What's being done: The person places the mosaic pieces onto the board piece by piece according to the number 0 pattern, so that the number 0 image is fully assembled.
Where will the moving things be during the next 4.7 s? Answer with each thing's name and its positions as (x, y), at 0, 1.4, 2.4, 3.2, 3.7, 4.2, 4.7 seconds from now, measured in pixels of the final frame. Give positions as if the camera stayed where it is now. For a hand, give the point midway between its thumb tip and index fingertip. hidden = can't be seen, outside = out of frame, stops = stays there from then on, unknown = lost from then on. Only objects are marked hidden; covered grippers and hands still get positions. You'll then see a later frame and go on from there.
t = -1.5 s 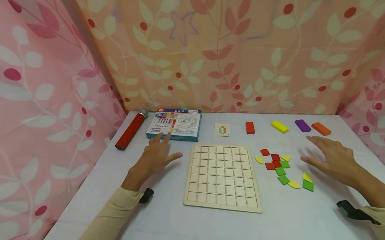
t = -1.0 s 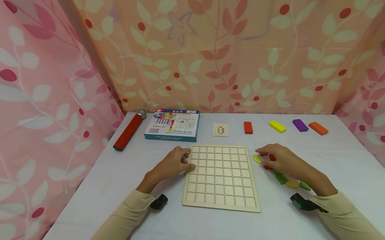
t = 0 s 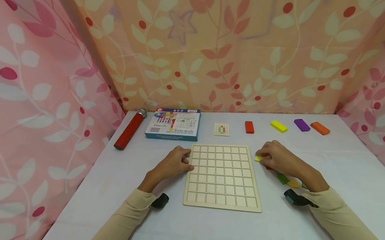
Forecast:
yellow quarter-circle tile: (259, 158) (212, 156) stops
yellow quarter-circle tile: (285, 157) (285, 157) (285, 157) (247, 151) (227, 155) stops
right hand: (257, 160) (217, 154) (285, 159) (245, 153) (225, 157) (236, 152) (263, 152)

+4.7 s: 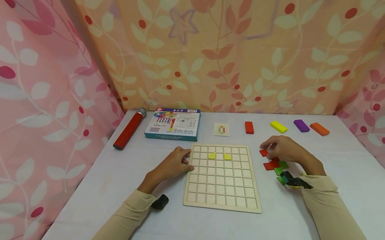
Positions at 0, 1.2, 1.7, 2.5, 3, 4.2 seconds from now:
red square tile: (263, 153) (220, 155) stops
red square tile: (275, 159) (275, 159) (275, 159) (274, 158) (275, 155) (228, 164)
right hand: (263, 153) (219, 156) (220, 159) (269, 154) (275, 157) (227, 166)

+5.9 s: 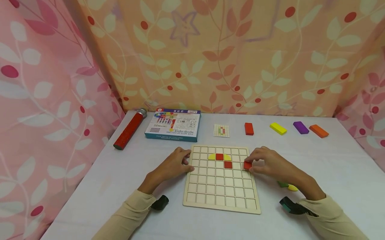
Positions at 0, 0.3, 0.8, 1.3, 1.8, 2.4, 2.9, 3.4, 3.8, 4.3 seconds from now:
red square tile: (248, 166) (231, 170) (228, 172) stops
red square tile: (276, 166) (276, 166) (276, 166) (276, 166) (276, 165) (276, 164) (266, 165) (233, 178) (229, 180) (229, 181)
right hand: (246, 168) (230, 171) (226, 175) (228, 174) (264, 163) (274, 166) (263, 167) (230, 181) (226, 184) (247, 182)

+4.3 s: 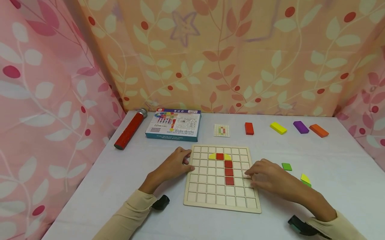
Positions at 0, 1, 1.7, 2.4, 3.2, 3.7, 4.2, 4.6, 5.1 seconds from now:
yellow quarter-circle tile: (294, 187) (293, 187) (284, 183) (231, 188) stops
green square tile: (287, 167) (287, 167) (287, 167) (287, 167) (287, 167) (287, 167) (290, 165) (290, 163) (265, 166)
right hand: (247, 182) (292, 190) (280, 187) (228, 192) (229, 190) (276, 171) (289, 168) (292, 166) (265, 168)

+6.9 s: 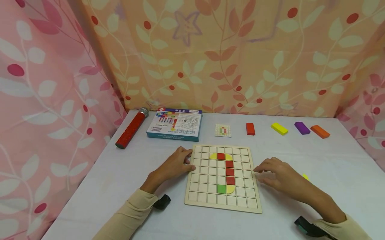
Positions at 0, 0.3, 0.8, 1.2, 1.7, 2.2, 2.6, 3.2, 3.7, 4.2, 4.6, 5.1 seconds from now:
yellow quarter-circle tile: (306, 177) (305, 177) (305, 178) (308, 176) (306, 175) (299, 173) (258, 176) (213, 186) stops
right hand: (256, 178) (286, 174) (304, 177) (307, 176) (305, 176) (297, 175) (255, 179) (211, 191) (211, 191) (252, 169) (278, 171) (279, 168)

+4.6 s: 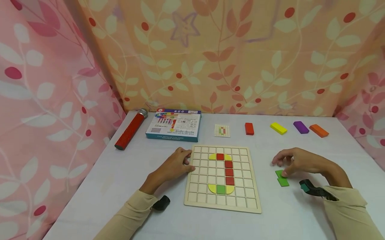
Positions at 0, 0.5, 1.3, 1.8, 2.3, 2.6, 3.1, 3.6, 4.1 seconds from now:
green square tile: (280, 174) (278, 167) (260, 158) (222, 161) (212, 163) stops
green square tile: (283, 182) (280, 175) (279, 175) (279, 175) (279, 175) (279, 175) (279, 175) (279, 174) (273, 172)
right hand: (277, 171) (278, 167) (259, 160) (220, 163) (211, 165) (213, 164) (248, 167) (277, 176) (272, 175)

